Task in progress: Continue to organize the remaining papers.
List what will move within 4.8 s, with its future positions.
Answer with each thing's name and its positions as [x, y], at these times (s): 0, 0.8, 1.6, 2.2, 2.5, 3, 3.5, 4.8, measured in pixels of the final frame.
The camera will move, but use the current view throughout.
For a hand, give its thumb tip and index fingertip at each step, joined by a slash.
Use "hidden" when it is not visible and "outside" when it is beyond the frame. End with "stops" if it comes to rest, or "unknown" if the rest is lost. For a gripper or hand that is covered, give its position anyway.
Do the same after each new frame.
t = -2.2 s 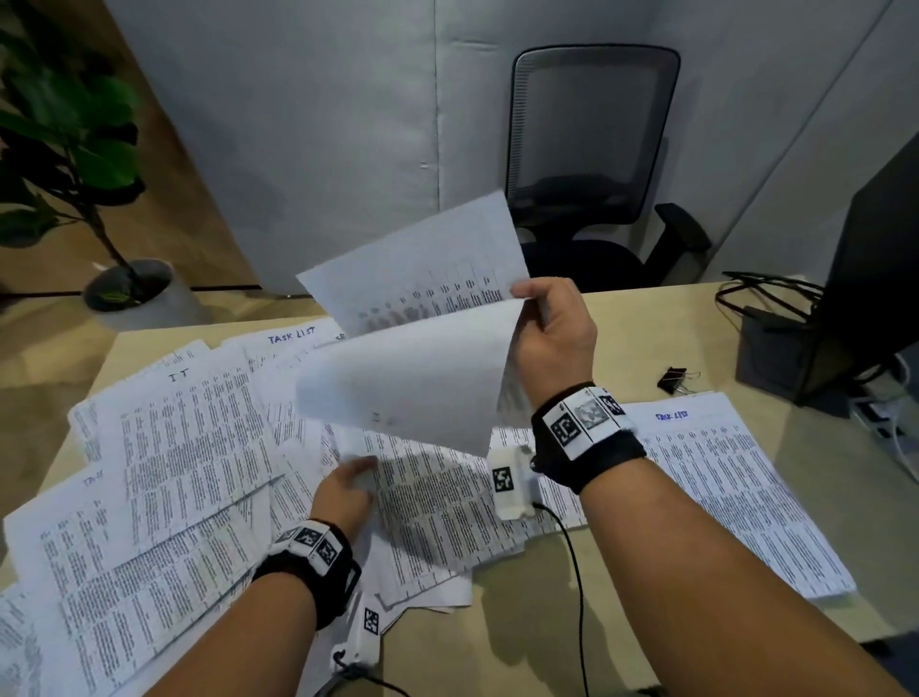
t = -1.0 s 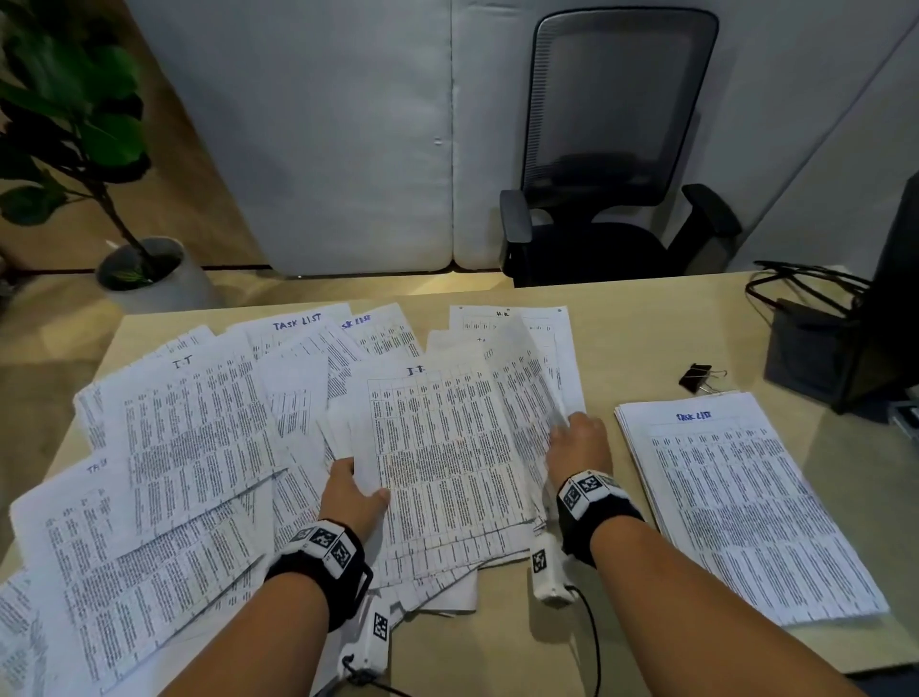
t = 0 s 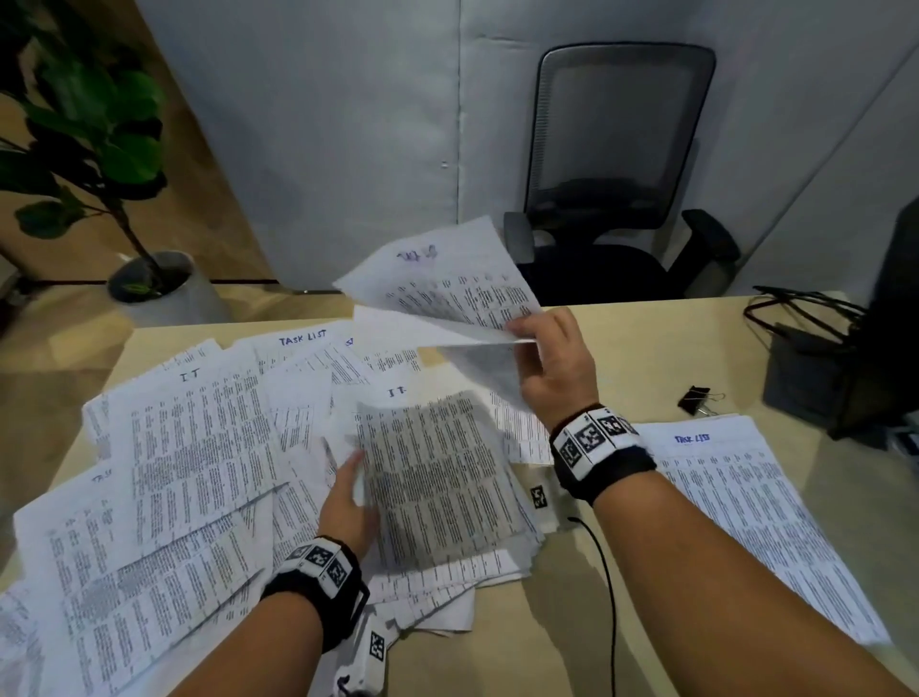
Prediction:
first bunch of printed sheets: [434, 474] [429, 485] [420, 436] [428, 361] [421, 412] [426, 394] [420, 391] [723, 536]
left hand: [376, 506]/[365, 452] [370, 498]/[354, 481] [334, 446]/[357, 470] [345, 372]/[304, 333] [352, 380]/[317, 350] [337, 346]/[326, 341] [363, 417]/[353, 399] [659, 525]/[642, 498]
right hand: [523, 339]/[513, 326] [555, 447]/[580, 409] [513, 436]/[505, 424] [507, 381]/[506, 345] [488, 386]/[504, 343] [501, 368]/[510, 332] [493, 405]/[493, 383] [797, 504]/[800, 484]

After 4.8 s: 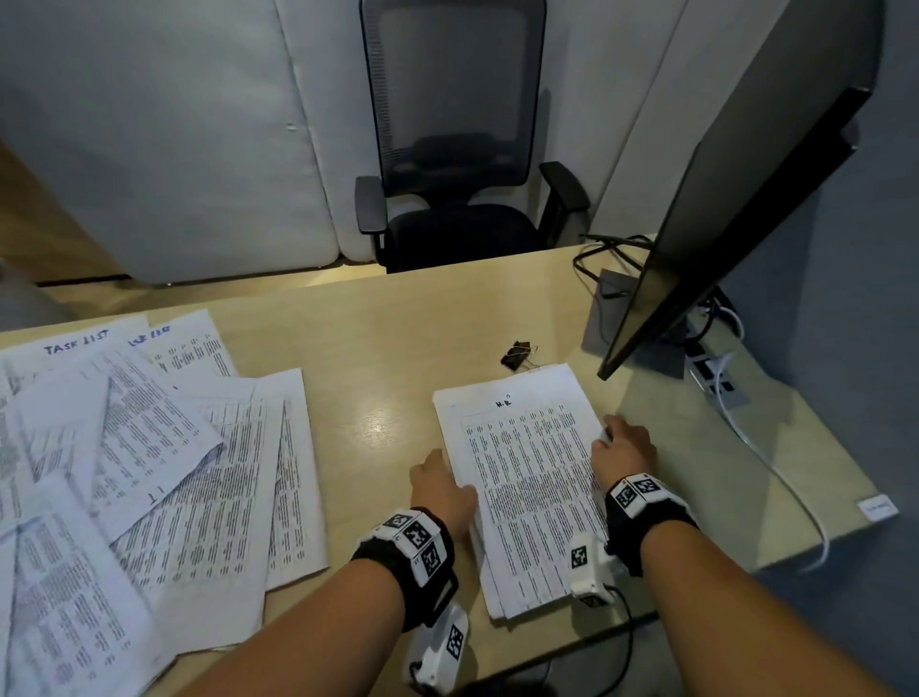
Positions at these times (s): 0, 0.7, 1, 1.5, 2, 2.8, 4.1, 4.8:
first bunch of printed sheets: [528, 486] [528, 487] [531, 478] [528, 476] [522, 472] [544, 454] stops
second bunch of printed sheets: hidden hidden hidden hidden hidden hidden [200, 562] [230, 515]
left hand: [467, 487]/[457, 462] [470, 488]/[470, 462] [470, 484]/[468, 460] [478, 484]/[475, 457] [490, 481]/[461, 431] [348, 480]/[320, 446] [86, 542]/[41, 513] [55, 548]/[41, 506]
right hand: [600, 442]/[607, 422] [603, 435]/[605, 432] [604, 424]/[604, 425] [598, 425]/[599, 427] [582, 440]/[586, 414] [448, 436]/[440, 405] [281, 481]/[251, 455] [258, 475]/[257, 481]

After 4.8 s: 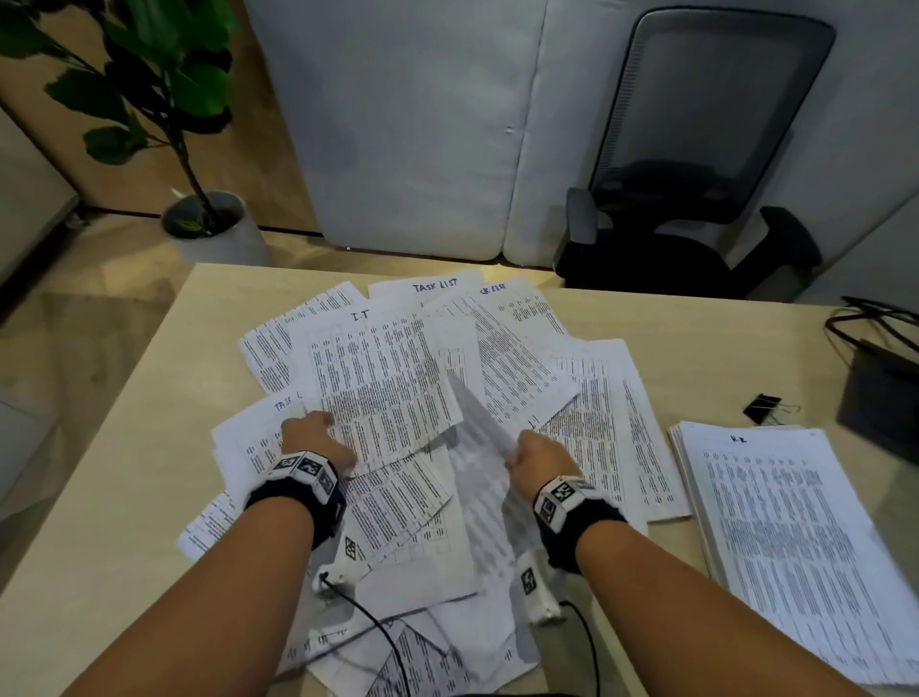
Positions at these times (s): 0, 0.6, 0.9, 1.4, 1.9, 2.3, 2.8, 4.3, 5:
second bunch of printed sheets: [481, 481] [473, 315] [434, 395] [439, 417] [452, 426] [458, 408] [474, 471] [548, 358] [445, 443]
left hand: [346, 463]/[331, 423] [302, 479]/[315, 433] [329, 438]/[357, 478] [338, 471]/[313, 421] [361, 458]/[354, 464] [358, 471]/[340, 415] [388, 458]/[399, 452] [297, 451]/[289, 424] [326, 471]/[311, 433]
right hand: [514, 454]/[520, 460] [546, 315]/[542, 313] [508, 380]/[512, 380] [494, 419]/[501, 411] [513, 430]/[514, 429] [533, 379]/[516, 368] [487, 409]/[451, 393] [631, 346]/[627, 360] [512, 409]/[513, 409]

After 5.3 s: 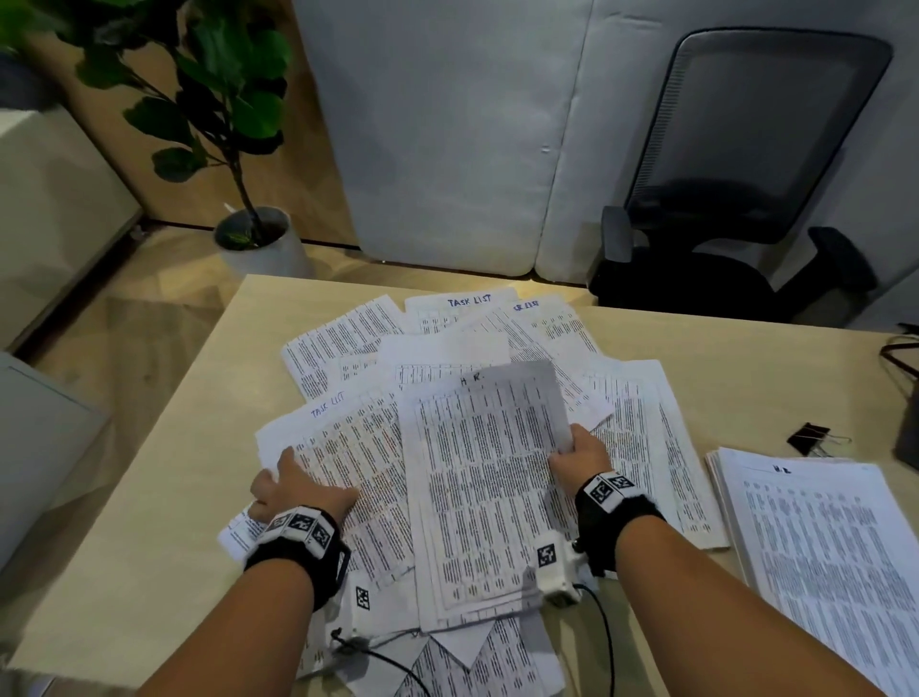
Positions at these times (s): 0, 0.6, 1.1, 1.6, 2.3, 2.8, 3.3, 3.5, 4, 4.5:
second bunch of printed sheets: [488, 486] [500, 453] [485, 449] [512, 451] [535, 483] [489, 433] [476, 405] [474, 398] [479, 349] [512, 398]
left hand: [357, 490]/[294, 454] [310, 463]/[296, 456] [401, 435]/[387, 432] [423, 470]/[408, 438] [392, 445]/[355, 425] [448, 448]/[423, 405] [422, 366]/[393, 339] [414, 359]/[410, 332] [405, 327]/[386, 293] [407, 439]/[375, 397]
right hand: [560, 457]/[552, 447] [567, 437]/[562, 424] [546, 434]/[545, 421] [576, 451]/[576, 446] [612, 471]/[607, 460] [556, 425]/[586, 389] [542, 383]/[564, 336] [542, 378]/[564, 329] [545, 353]/[574, 318] [572, 386]/[573, 369]

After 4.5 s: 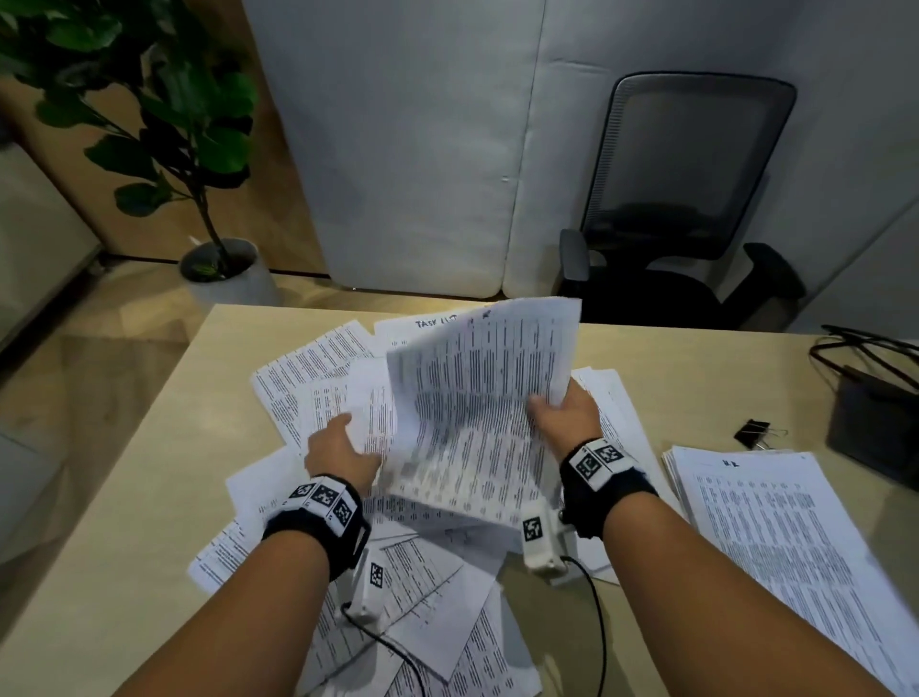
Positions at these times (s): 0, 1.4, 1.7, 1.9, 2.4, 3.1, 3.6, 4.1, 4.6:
second bunch of printed sheets: [478, 410] [457, 367] [468, 414] [479, 375] [490, 383] [519, 386] [711, 524] [788, 581] [771, 571]
left hand: [379, 457]/[347, 418] [386, 380]/[374, 366] [402, 369]/[392, 354] [399, 326]/[400, 327] [414, 367]/[405, 339] [444, 416]/[437, 406] [650, 537]/[642, 540] [738, 606]/[719, 602] [710, 565]/[691, 537]
right hand: [533, 395]/[534, 379] [524, 367]/[547, 320] [530, 396]/[571, 330] [548, 366]/[562, 333] [553, 372]/[572, 347] [591, 405]/[595, 400] [800, 512]/[786, 498] [890, 570]/[865, 555] [856, 559]/[849, 526]

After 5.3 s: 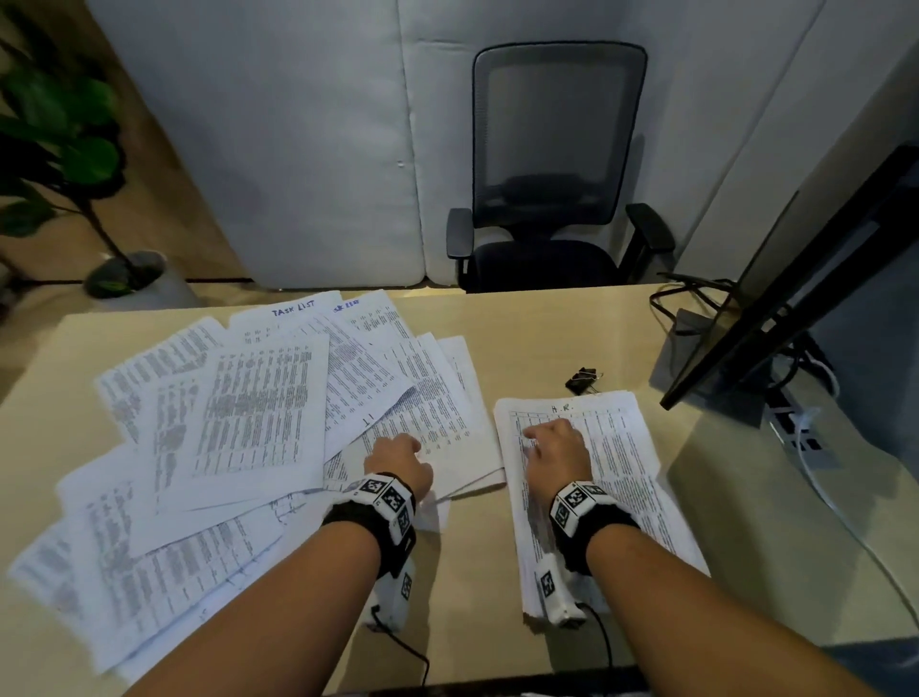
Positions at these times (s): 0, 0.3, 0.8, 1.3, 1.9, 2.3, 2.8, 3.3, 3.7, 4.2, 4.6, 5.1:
third bunch of printed sheets: [431, 417] [431, 417] [431, 417] [417, 343] [355, 350] [331, 392] [338, 455] [306, 384] [311, 426] [281, 446] [286, 409] [321, 437]
left hand: [419, 464]/[413, 445] [344, 468]/[329, 444] [254, 509]/[251, 446] [260, 512]/[249, 436] [257, 373]/[302, 403] [228, 435]/[239, 430] [216, 469]/[174, 442] [198, 460]/[210, 459] [164, 498]/[140, 460] [166, 476]/[166, 468] [199, 463]/[204, 452] [176, 465]/[139, 441]
right hand: [538, 447]/[525, 430] [475, 435]/[471, 425] [440, 442]/[467, 392] [463, 363]/[467, 362] [415, 358]/[421, 338] [405, 389]/[406, 400] [396, 425]/[395, 428] [348, 400]/[348, 396] [359, 422]/[357, 407] [327, 416]/[333, 416] [330, 408]/[342, 404] [375, 428]/[369, 426]

